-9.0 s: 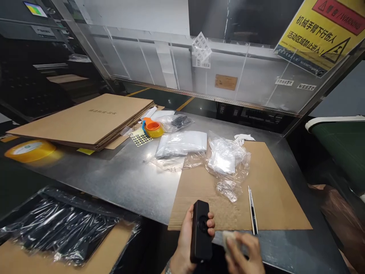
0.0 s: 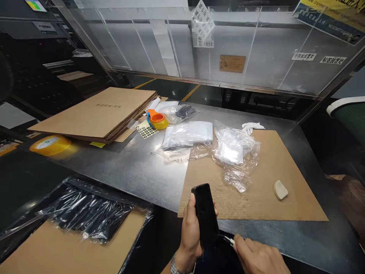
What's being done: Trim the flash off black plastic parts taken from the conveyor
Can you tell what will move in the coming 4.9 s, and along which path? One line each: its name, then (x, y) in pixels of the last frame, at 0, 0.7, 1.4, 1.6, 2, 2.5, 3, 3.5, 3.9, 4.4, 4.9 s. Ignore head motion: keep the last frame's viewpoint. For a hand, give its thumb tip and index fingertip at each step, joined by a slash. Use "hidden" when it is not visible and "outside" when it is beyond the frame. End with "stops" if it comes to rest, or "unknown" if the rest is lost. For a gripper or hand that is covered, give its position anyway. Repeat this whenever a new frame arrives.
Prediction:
black rectangular plastic part: (206, 217) (211, 215) (225, 232) (228, 237) (234, 249) (223, 237) (234, 247) (227, 243) (230, 245) (229, 240) (219, 222)
slim utility knife: hidden (247, 243) (233, 244) (243, 228) (251, 223) (251, 239) (256, 222) (256, 221) (251, 220) (247, 218) (268, 188)
left hand: (195, 193)/(212, 199) (203, 191)/(218, 201) (220, 204)/(232, 222) unknown

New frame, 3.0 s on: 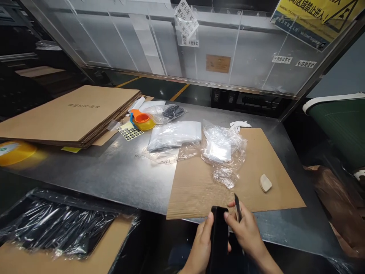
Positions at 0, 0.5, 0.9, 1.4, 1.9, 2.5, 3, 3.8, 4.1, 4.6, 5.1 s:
black rectangular plastic part: (220, 240) (214, 237) (216, 239) (216, 234) (207, 219) (210, 195) (208, 197) (208, 197) (209, 196) (218, 195) (208, 210)
slim utility knife: (239, 214) (239, 213) (234, 213) (230, 211) (252, 181) hidden hidden (256, 193) stops
left hand: (209, 208)/(225, 226) (208, 209)/(226, 232) (216, 212)/(226, 231) (217, 211)/(225, 228) (206, 196)/(219, 208) (206, 185)/(202, 177) (193, 187)/(192, 179) (220, 157)/(222, 151) (210, 179)/(203, 172) (212, 205)/(215, 185) (205, 192)/(208, 196)
right hand: (223, 215)/(225, 210) (225, 214)/(227, 211) (227, 222)/(224, 220) (229, 221)/(226, 220) (252, 183)/(251, 177) (239, 171)/(237, 170) (221, 159)/(222, 155) (226, 162)/(227, 160) (224, 166)/(224, 162) (224, 182)/(221, 172) (240, 208)/(234, 196)

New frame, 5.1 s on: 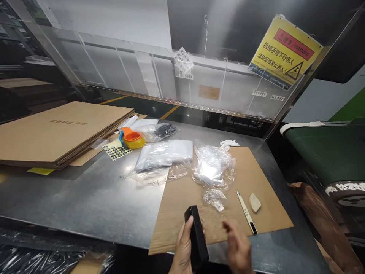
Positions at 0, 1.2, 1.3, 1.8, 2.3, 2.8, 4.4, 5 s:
black rectangular plastic part: (197, 237) (189, 259) (189, 259) (189, 259) (187, 260) (188, 259) (190, 254) (200, 226)
slim utility knife: (246, 212) (206, 253) (204, 253) (202, 253) (202, 246) (201, 247) (245, 215) hidden
left hand: (194, 216)/(197, 221) (184, 241)/(185, 226) (184, 241)/(185, 227) (183, 243)/(184, 227) (181, 244)/(185, 228) (181, 241)/(184, 228) (184, 236)/(190, 234) unknown
right hand: (230, 232)/(224, 219) (208, 263)/(204, 243) (206, 263)/(203, 244) (204, 263)/(201, 243) (205, 256)/(201, 242) (205, 258)/(201, 239) (240, 210)/(239, 202) (214, 184)/(215, 182)

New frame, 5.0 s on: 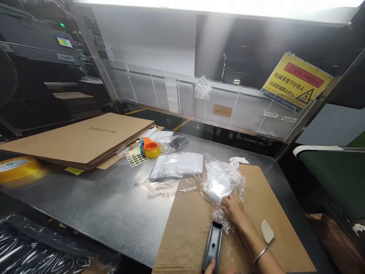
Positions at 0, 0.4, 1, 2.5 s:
black rectangular plastic part: (209, 249) (216, 232) (216, 232) (208, 273)
right hand: (223, 203)/(224, 201) (224, 201)/(225, 197) (230, 191)/(229, 189) unknown

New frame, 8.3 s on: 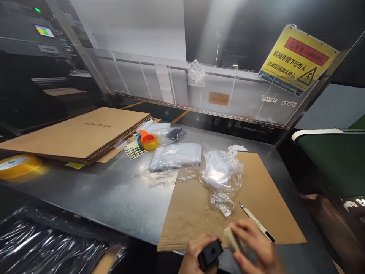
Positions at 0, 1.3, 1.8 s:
black rectangular plastic part: (210, 254) (201, 255) outside
beige eraser block: (233, 241) (228, 254) (205, 261)
left hand: (219, 260)/(224, 252) (191, 223)/(209, 221) (200, 237)/(219, 263)
right hand: (236, 250)/(228, 227) (224, 266)/(221, 240) (217, 268)/(205, 250)

